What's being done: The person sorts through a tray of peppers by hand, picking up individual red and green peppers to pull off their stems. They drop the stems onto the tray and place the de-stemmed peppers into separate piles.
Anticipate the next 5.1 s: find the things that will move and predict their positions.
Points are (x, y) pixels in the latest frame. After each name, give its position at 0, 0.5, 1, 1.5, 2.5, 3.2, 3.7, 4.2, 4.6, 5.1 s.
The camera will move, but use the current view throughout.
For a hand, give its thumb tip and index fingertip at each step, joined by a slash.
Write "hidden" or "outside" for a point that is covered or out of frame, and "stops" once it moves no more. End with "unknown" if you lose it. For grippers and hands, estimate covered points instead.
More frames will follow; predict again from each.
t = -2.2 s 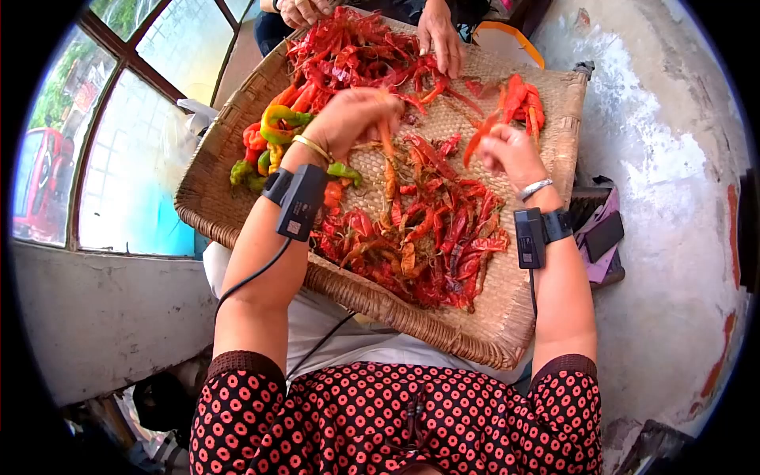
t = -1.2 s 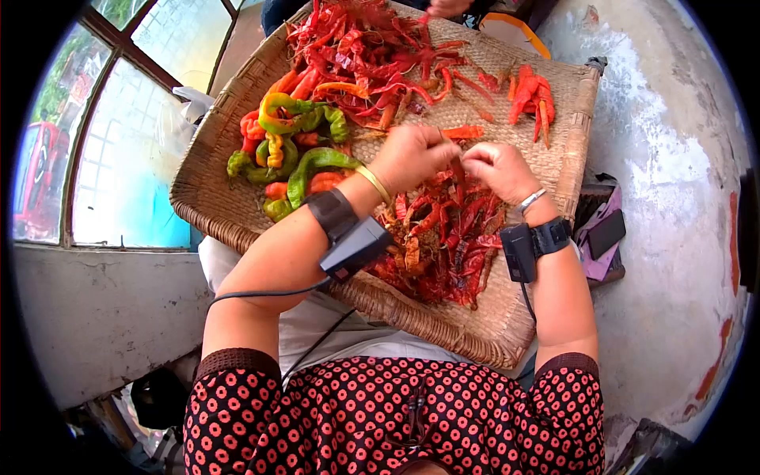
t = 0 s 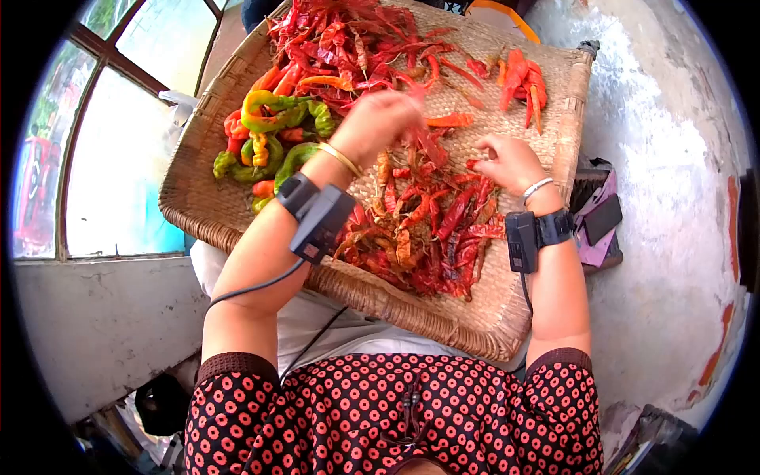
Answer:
small dried red pepper: (475, 164) (458, 168) (455, 135) hidden hidden hidden hidden hidden hidden hidden
flat red pepper: hidden hidden hidden hidden (452, 215) (452, 215) (452, 215) (463, 173) (429, 187) (423, 92)
left hand: (419, 102)/(423, 112) (435, 142)/(438, 137) (443, 146)/(444, 147) (434, 143)/(437, 132) (385, 71)/(403, 78) (453, 146)/(450, 156) (421, 223)/(422, 223) (450, 177)/(448, 174) (436, 171)/(429, 160) (417, 106)/(414, 114)
right hand: (479, 163)/(483, 146) (477, 165)/(481, 157) (479, 137)/(478, 138) (477, 166)/(477, 151) (473, 165)/(478, 150) (467, 149)/(465, 145) (472, 192)/(470, 187) (473, 145)/(466, 135) (448, 173)/(451, 168) (468, 190)/(472, 178)

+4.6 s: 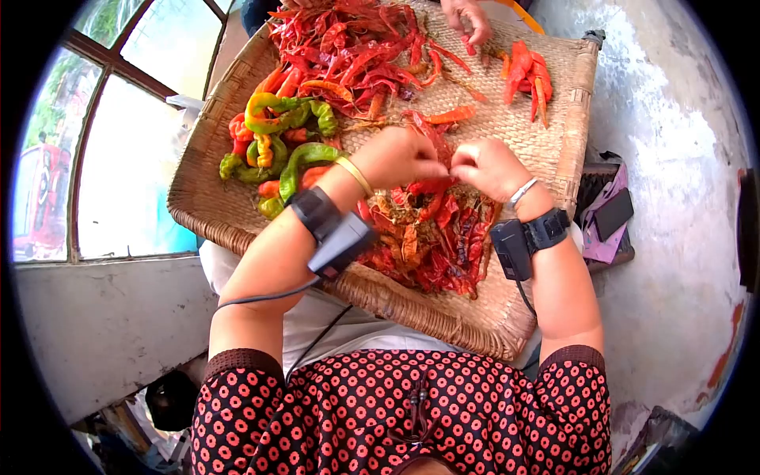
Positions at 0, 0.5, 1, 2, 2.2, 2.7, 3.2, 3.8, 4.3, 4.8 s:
flat red pepper: (432, 184) (420, 89) hidden hidden hidden hidden hidden hidden hidden hidden
left hand: (438, 168)/(431, 156) (415, 103)/(412, 110) (412, 100)/(412, 95) (411, 176)/(405, 168) (420, 160)/(423, 156) (379, 82)/(376, 72) (420, 169)/(416, 156) (421, 164)/(418, 156) (410, 155)/(410, 146) (402, 150)/(406, 149)
right hand: (450, 169)/(454, 164) (472, 186)/(476, 174) (450, 168)/(449, 152) (462, 116)/(459, 101) (452, 130)/(454, 98) (463, 145)/(456, 123) (462, 152)/(468, 146) (473, 114)/(480, 115) (478, 100)/(477, 107) (441, 158)/(457, 147)

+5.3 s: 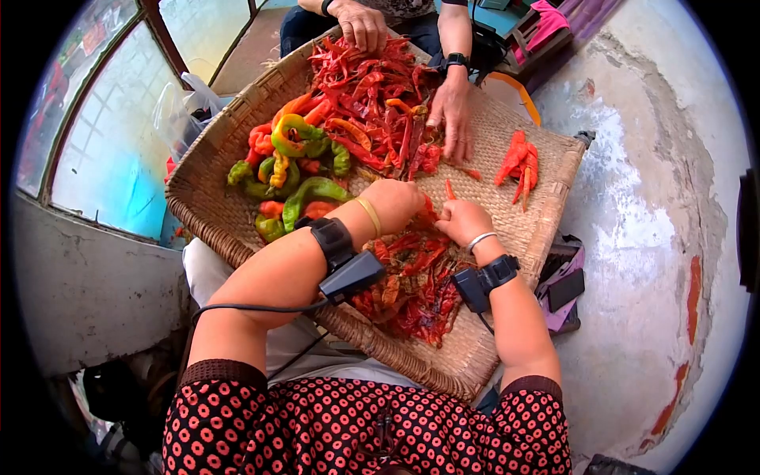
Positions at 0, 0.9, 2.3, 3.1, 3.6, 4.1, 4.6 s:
left hand: (404, 210)/(410, 204) (406, 171)/(408, 162) (332, 275)/(320, 262) (407, 187)/(410, 179) (417, 232)/(421, 223) (439, 211)/(445, 195) (412, 150)/(413, 146)
right hand: (438, 222)/(446, 218) (395, 332)/(373, 318) (430, 319)/(423, 311) (443, 205)/(460, 198) (442, 202)/(453, 195) (457, 200)/(452, 201) (500, 197)/(509, 185)

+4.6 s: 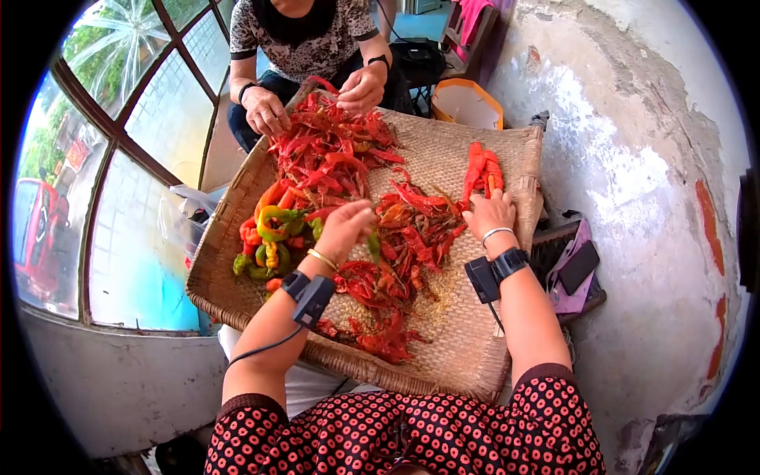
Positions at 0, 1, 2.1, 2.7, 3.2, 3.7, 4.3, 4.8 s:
wrinkled red pepper: hidden hidden hidden (417, 247) (359, 182) hidden hidden hidden
left hand: (367, 205)/(371, 198) (381, 217)/(384, 227) (375, 213)/(381, 215) (405, 251)/(405, 242) (365, 189)/(373, 192) (378, 236)/(377, 233) (388, 247)/(387, 238) unknown
right hand: (469, 212)/(475, 197) (400, 252)/(389, 242) (421, 229)/(424, 224) (427, 233)/(432, 228) (418, 237)/(419, 227) (388, 286)/(373, 275) (386, 261)/(381, 251) (402, 268)/(398, 250)

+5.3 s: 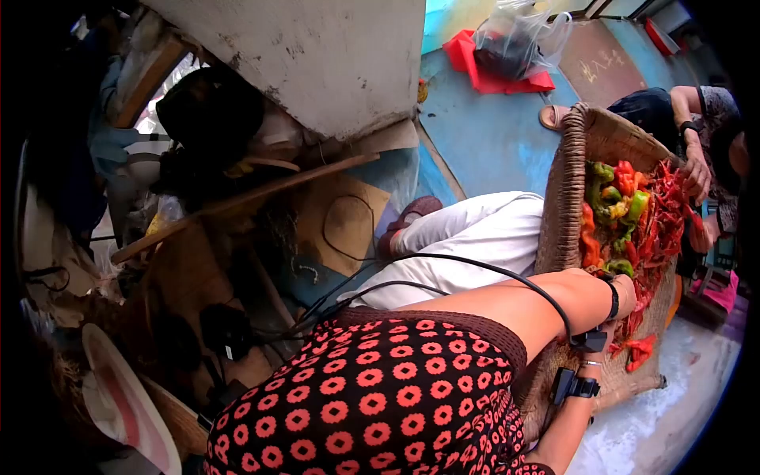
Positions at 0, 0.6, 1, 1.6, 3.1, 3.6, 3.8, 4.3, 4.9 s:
long curved green pepper: (620, 266) (620, 266) (620, 266) (620, 266) (620, 266) (614, 296) (628, 307) (670, 276) (678, 244)
slender red pepper: hidden hidden hidden hidden hidden (602, 340) (621, 339) stops
left hand: (610, 313)/(614, 308) (609, 311)/(613, 307) (608, 310)/(615, 306) (615, 319)/(622, 320) (646, 326)/(640, 321) (624, 289)/(632, 285) (634, 304)/(639, 299) (670, 277)/(667, 274) (674, 218)/(670, 216)
right hand: (595, 315)/(602, 303) (597, 312)/(606, 300) (599, 311)/(606, 300) (617, 342)/(618, 338) (619, 346)/(621, 342) (601, 348)/(603, 346) (619, 348)/(619, 345) stops

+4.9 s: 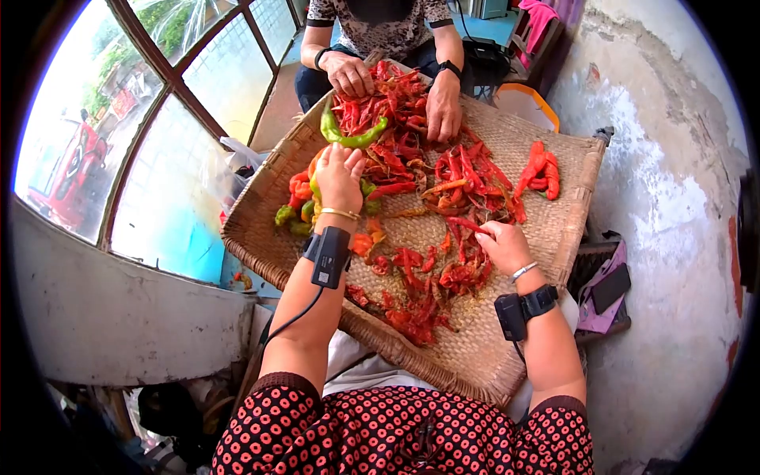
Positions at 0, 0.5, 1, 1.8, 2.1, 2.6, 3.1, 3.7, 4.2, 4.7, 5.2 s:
slender red pepper: (468, 224) (463, 252) hidden hidden hidden hidden hidden hidden hidden hidden hidden
dried orange pepper: hidden hidden hidden hidden hidden hidden hidden (461, 236) (466, 233) (405, 148) (405, 148)
left hand: (335, 142)/(337, 145) (458, 255)/(454, 248) (424, 176)/(417, 171) (466, 256)/(468, 245) (467, 243)/(464, 250) (445, 251)/(440, 246) (433, 183)/(429, 168) (438, 235)/(442, 229) (452, 225)/(463, 207) (414, 162)/(411, 157) (458, 245)/(461, 236)
right hand: (477, 233)/(480, 231) (463, 250)/(460, 244) (453, 264)/(454, 246) (482, 234)/(471, 231) (485, 227)/(476, 226) (486, 225)/(479, 219) (476, 223)/(483, 202) (480, 232)/(480, 231) (479, 236)/(478, 237) (497, 217)/(504, 206) (485, 235)/(488, 223)

